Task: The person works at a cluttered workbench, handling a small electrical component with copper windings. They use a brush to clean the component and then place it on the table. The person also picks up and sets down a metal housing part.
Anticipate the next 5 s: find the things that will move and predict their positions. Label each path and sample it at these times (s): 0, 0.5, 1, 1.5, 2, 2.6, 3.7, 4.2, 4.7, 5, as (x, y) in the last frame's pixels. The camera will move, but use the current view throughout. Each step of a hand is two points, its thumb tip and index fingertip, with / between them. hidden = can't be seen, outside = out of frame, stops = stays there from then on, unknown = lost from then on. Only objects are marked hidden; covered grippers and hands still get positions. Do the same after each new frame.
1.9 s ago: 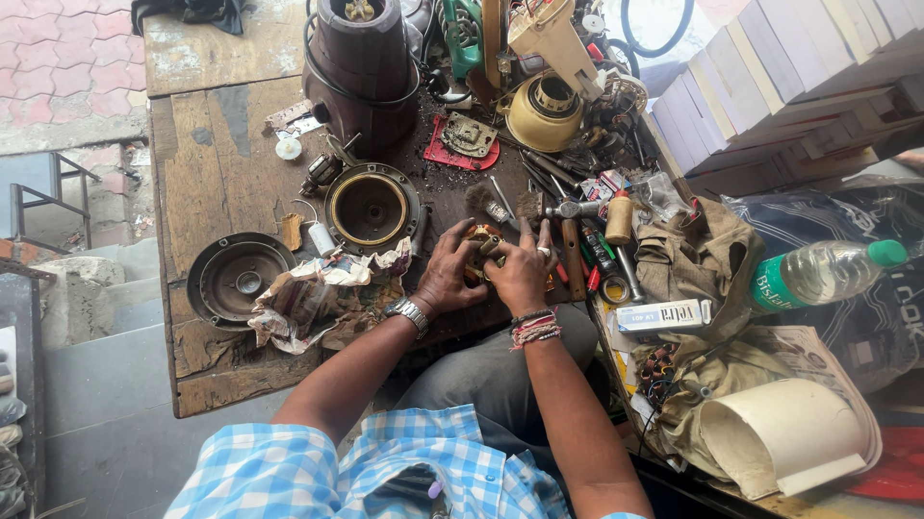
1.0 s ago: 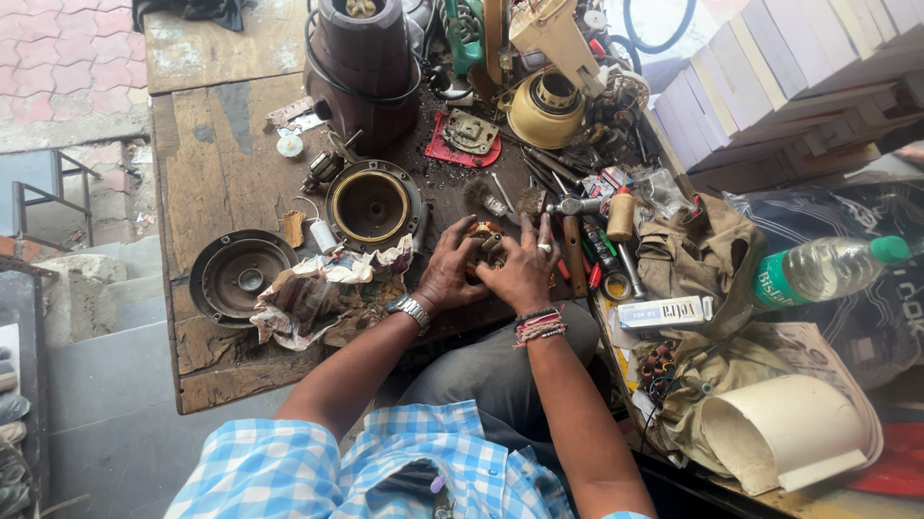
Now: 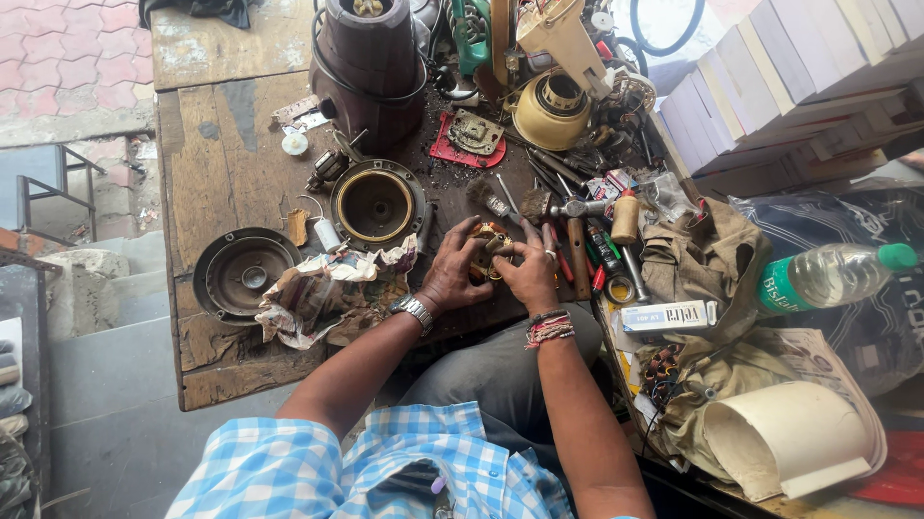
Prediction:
right hand: (493, 260)/(499, 253) (494, 262)/(501, 258) (490, 261)/(498, 252) (487, 265)/(496, 258) (492, 257)/(493, 251) (484, 265)/(493, 256) (486, 278)/(505, 255) (492, 272)/(498, 265) stops

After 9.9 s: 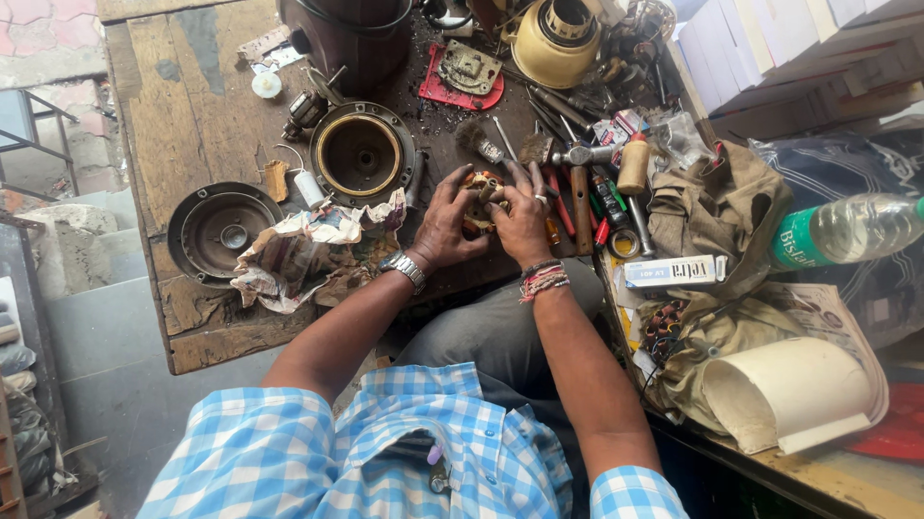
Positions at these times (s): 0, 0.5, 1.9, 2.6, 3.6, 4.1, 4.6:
left hand: (485, 237)/(483, 190) (488, 236)/(483, 187) (487, 212)/(475, 167) (502, 172)/(495, 167) (492, 177)/(493, 167) (484, 160)/(492, 150) (503, 196)/(509, 175)
right hand: (486, 208)/(490, 200) (486, 196)/(498, 183) (488, 217)/(497, 201) (494, 202)/(504, 187) (491, 207)/(498, 198) stops

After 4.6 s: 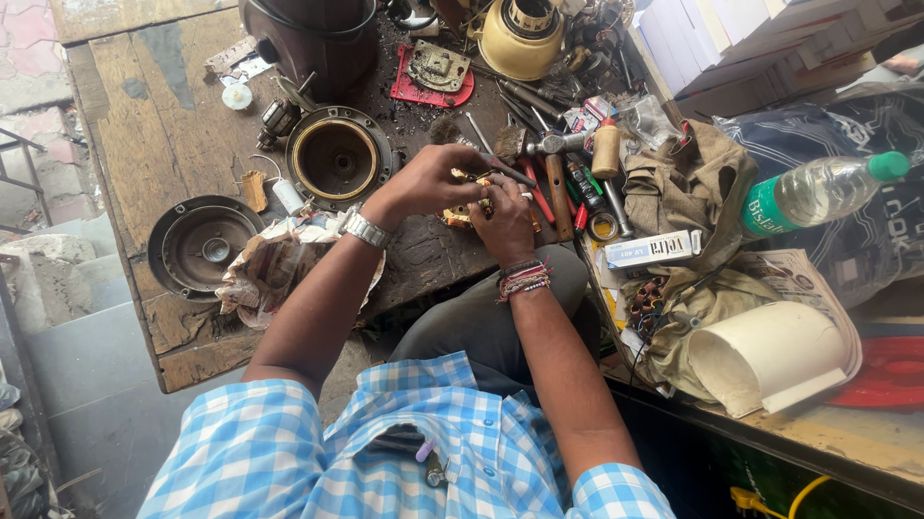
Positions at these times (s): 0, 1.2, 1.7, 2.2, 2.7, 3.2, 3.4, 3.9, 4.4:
left hand: (482, 190)/(486, 170) (467, 171)/(465, 169) (467, 172)/(464, 165) (472, 175)/(464, 169) (469, 163)/(465, 156) (476, 173)/(468, 167) (486, 180)/(478, 173) (459, 152)/(465, 148) (471, 191)/(463, 153)
right hand: (472, 205)/(481, 191) (474, 189)/(481, 176) (467, 194)/(473, 178) (470, 195)/(473, 183) (473, 204)/(474, 193) (464, 216)/(472, 203) (469, 209)/(474, 190) (454, 214)/(479, 184) (451, 223)/(475, 183)

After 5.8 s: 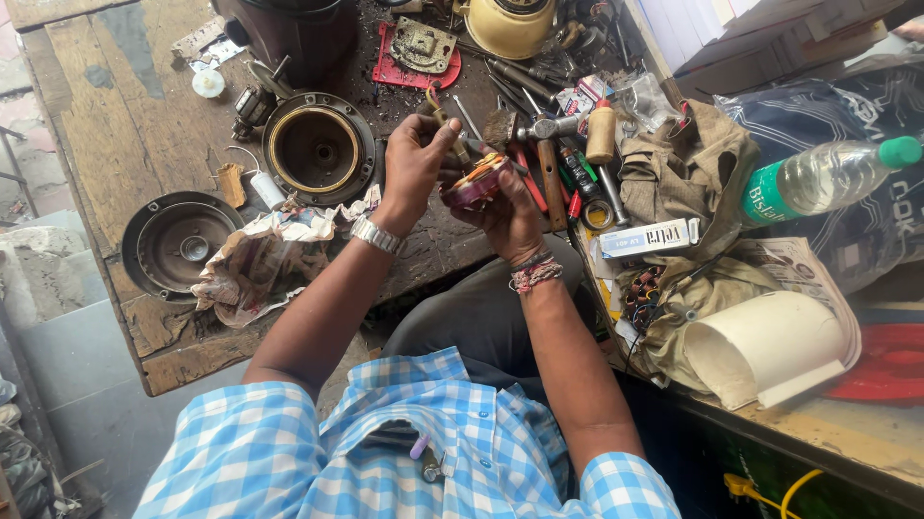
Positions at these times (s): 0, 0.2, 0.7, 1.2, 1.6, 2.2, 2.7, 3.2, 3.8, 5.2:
copper-wound stator with shaft: (474, 180) (481, 179) (492, 177) (495, 173) (502, 173) (506, 173) (509, 171) (506, 171) (504, 171) (484, 171)
left hand: (454, 124)/(448, 132) (461, 160)/(446, 131) (491, 204)/(487, 161) (404, 133)/(418, 162) (359, 120)/(398, 172) (353, 113)/(390, 159) (360, 121)/(396, 169) (367, 113)/(398, 165) (484, 169)/(487, 152) (477, 198)/(468, 164)
right hand: (509, 170)/(482, 148) (526, 172)/(482, 159) (538, 173)/(482, 160) (549, 175)/(488, 154) (555, 178)/(492, 148) (551, 182)/(512, 141) (558, 177)/(499, 145) (552, 179)/(506, 147) (553, 178)/(509, 152) (539, 168)/(470, 156)

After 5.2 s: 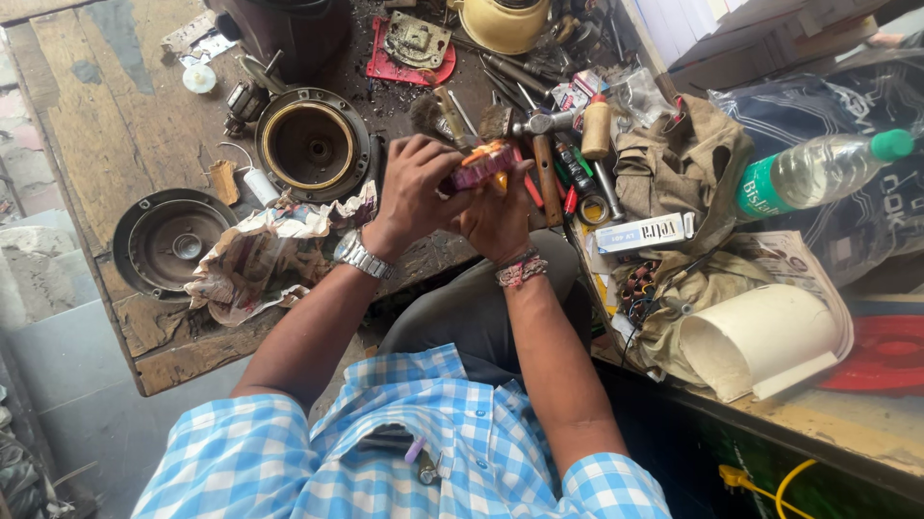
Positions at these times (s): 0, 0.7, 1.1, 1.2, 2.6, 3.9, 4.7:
copper-wound stator with shaft: (478, 167) (481, 165) (483, 165) (484, 165) (499, 167) (483, 176) (351, 267)
crumpled stained newspaper: (261, 259) (261, 259) (261, 259) (261, 259) (298, 261) (162, 125) (162, 125)
left hand: (471, 195)/(462, 160) (477, 173)/(476, 160) (486, 172)/(477, 159) (489, 183)/(476, 161) (313, 262)/(306, 200) (464, 204)/(461, 166) (327, 298)/(344, 277)
right hand: (533, 164)/(463, 152) (521, 170)/(485, 152) (520, 169)/(485, 151) (520, 169)/(484, 152) (549, 178)/(485, 137) (513, 180)/(487, 150) (469, 184)/(473, 168)

